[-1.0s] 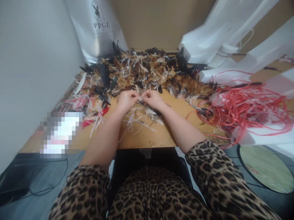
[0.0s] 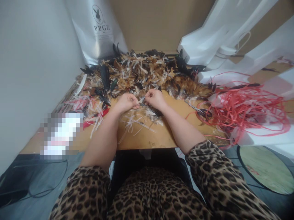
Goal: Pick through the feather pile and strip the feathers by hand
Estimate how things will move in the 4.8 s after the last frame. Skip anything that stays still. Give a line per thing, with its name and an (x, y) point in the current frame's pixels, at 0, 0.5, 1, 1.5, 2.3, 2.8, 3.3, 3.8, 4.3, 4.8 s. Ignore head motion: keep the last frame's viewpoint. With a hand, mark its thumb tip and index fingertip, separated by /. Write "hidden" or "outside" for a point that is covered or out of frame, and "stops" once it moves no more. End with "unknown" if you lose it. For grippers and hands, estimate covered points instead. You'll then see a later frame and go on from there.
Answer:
bunch of brown feathers: (142, 101) (139, 94) (138, 93) (140, 90) (144, 86) (141, 88) (141, 89) (142, 89) (141, 85) (142, 85)
left hand: (141, 103)/(138, 103) (138, 91)/(139, 101) (140, 94)/(138, 98) (136, 94)/(135, 93) (141, 93)/(139, 92) (140, 95)/(138, 94) (141, 93)/(138, 94) (142, 98)/(139, 96) (143, 95)/(137, 91) (144, 96)/(141, 96)
right hand: (147, 99)/(146, 98) (143, 96)/(143, 97) (143, 97)/(141, 98) (138, 93)/(139, 95) (143, 92)/(146, 94) unknown

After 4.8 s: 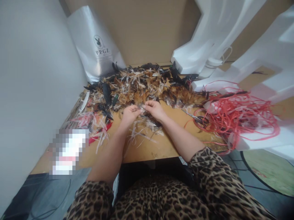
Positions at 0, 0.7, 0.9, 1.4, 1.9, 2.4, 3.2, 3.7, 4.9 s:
bunch of brown feathers: (142, 101) (157, 94) (176, 98) (179, 99) (180, 99) (175, 98) hidden hidden hidden
small bunch of tan feathers: hidden hidden hidden hidden hidden hidden hidden (149, 112) (143, 106)
left hand: (144, 111)/(141, 110) (141, 108)/(141, 108) (144, 112)/(143, 112) (142, 113)/(142, 112) (140, 111)/(140, 111) (140, 111)/(139, 110) (139, 109)/(138, 109) (136, 107)/(135, 108) (140, 109)/(140, 109)
right hand: (142, 106)/(145, 108) (160, 99)/(162, 101) (179, 101)/(180, 103) (183, 104)/(182, 106) (183, 104)/(183, 106) (181, 99)/(179, 99) (187, 90)/(185, 89) (153, 112)/(152, 112) (146, 106)/(147, 105)

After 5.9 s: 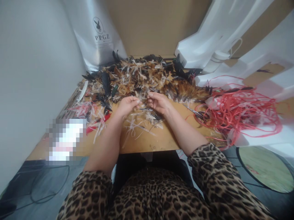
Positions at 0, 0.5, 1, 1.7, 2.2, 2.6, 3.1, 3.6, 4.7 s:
left hand: (141, 101)/(140, 103) (142, 100)/(140, 100) (141, 99)/(140, 99) (142, 99)/(141, 100) (143, 100)/(141, 101) (142, 99)/(140, 100) (145, 103)/(143, 103) (137, 97)/(136, 98) (140, 99)/(138, 99)
right hand: (149, 95)/(150, 95) (142, 100)/(143, 101) (142, 100)/(142, 102) (141, 101)/(143, 103) (142, 102)/(144, 102) (142, 100)/(144, 101) (142, 98)/(145, 101) (148, 104)/(146, 103) (145, 97)/(145, 98)

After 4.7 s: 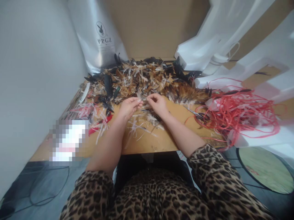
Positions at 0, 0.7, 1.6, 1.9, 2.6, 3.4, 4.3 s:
left hand: (142, 101)/(140, 100) (144, 102)/(143, 102) (137, 98)/(136, 99) (139, 101)/(138, 101) (136, 98)/(136, 98) (143, 101)/(142, 101) (144, 102)/(144, 102)
right hand: (147, 99)/(147, 100) (145, 98)/(148, 101) (149, 106)/(148, 106) (150, 104)/(148, 106) (148, 97)/(149, 99) (144, 99)/(145, 101) (144, 98)/(146, 100)

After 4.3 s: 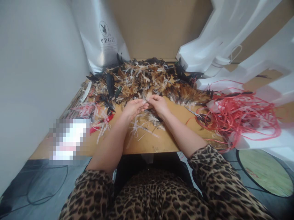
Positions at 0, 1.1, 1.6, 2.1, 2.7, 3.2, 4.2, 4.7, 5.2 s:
small bunch of tan feathers: (145, 97) (139, 93) (138, 93) (137, 92) (139, 94) (141, 96) (141, 94) (141, 95) (143, 95)
left hand: (146, 102)/(146, 102) (139, 99)/(139, 99) (139, 99)/(138, 99) (138, 99)/(137, 99) (139, 100)/(138, 100) (141, 103)/(141, 101) (143, 101)/(141, 100) (143, 103)/(142, 101) (146, 103)/(145, 102)

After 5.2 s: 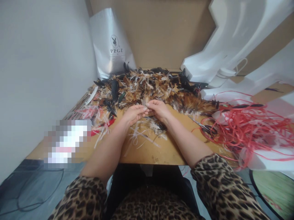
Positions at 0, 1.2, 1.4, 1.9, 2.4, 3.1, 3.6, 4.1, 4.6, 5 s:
small bunch of tan feathers: (145, 101) (144, 101) (139, 99) (140, 100) (139, 98) (145, 102) (143, 100) (144, 101) (144, 100) (140, 98)
single brown feather: hidden hidden hidden (158, 96) (158, 95) (151, 99) (147, 99) hidden hidden hidden
left hand: (147, 109)/(147, 109) (147, 108)/(145, 109) (142, 105)/(142, 105) (142, 105)/(142, 105) (142, 105)/(142, 104) (147, 109)/(146, 109) (145, 107)/(146, 106) (146, 108)/(145, 108) (146, 108)/(145, 108) (142, 105)/(142, 105)
right hand: (146, 104)/(148, 106) (148, 102)/(149, 103) (161, 96)/(161, 97) (160, 97)/(160, 96) (163, 92)/(164, 94) (155, 95)/(155, 97) (147, 102)/(149, 105) (147, 103)/(149, 105) (149, 102)/(150, 103) (156, 100)/(156, 101)

